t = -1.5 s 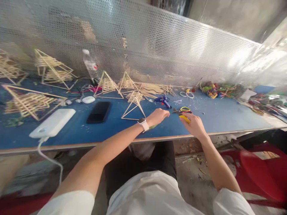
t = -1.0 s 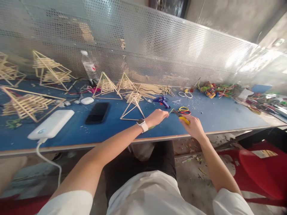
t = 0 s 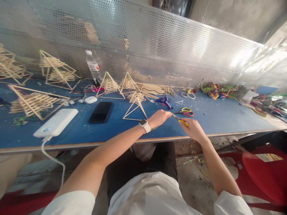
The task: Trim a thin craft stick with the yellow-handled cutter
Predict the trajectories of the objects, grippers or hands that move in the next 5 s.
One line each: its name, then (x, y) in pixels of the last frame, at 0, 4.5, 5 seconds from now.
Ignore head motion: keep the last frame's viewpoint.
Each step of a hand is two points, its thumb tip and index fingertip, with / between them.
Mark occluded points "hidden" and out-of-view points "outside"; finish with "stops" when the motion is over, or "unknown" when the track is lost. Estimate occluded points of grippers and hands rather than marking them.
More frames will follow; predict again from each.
yellow-handled cutter: (182, 121) (115, 112) (141, 114)
right hand: (181, 122)/(179, 122) (92, 111)/(107, 108) (84, 111)/(93, 105)

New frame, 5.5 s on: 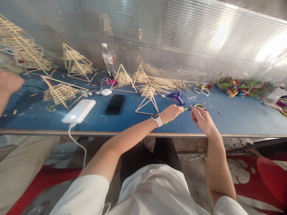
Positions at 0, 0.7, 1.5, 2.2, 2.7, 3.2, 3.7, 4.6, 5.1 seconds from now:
yellow-handled cutter: (194, 113) (195, 119) (195, 123) (194, 122) (193, 120) (194, 119) (195, 118) (198, 115) (200, 108)
right hand: (191, 106)/(189, 116) (192, 118)/(195, 126) (194, 120)/(192, 126) (190, 121)/(189, 126) (189, 120)/(188, 123) (191, 119)/(190, 120) (192, 117)/(191, 118) (195, 115)/(194, 116) (197, 109)/(198, 109)

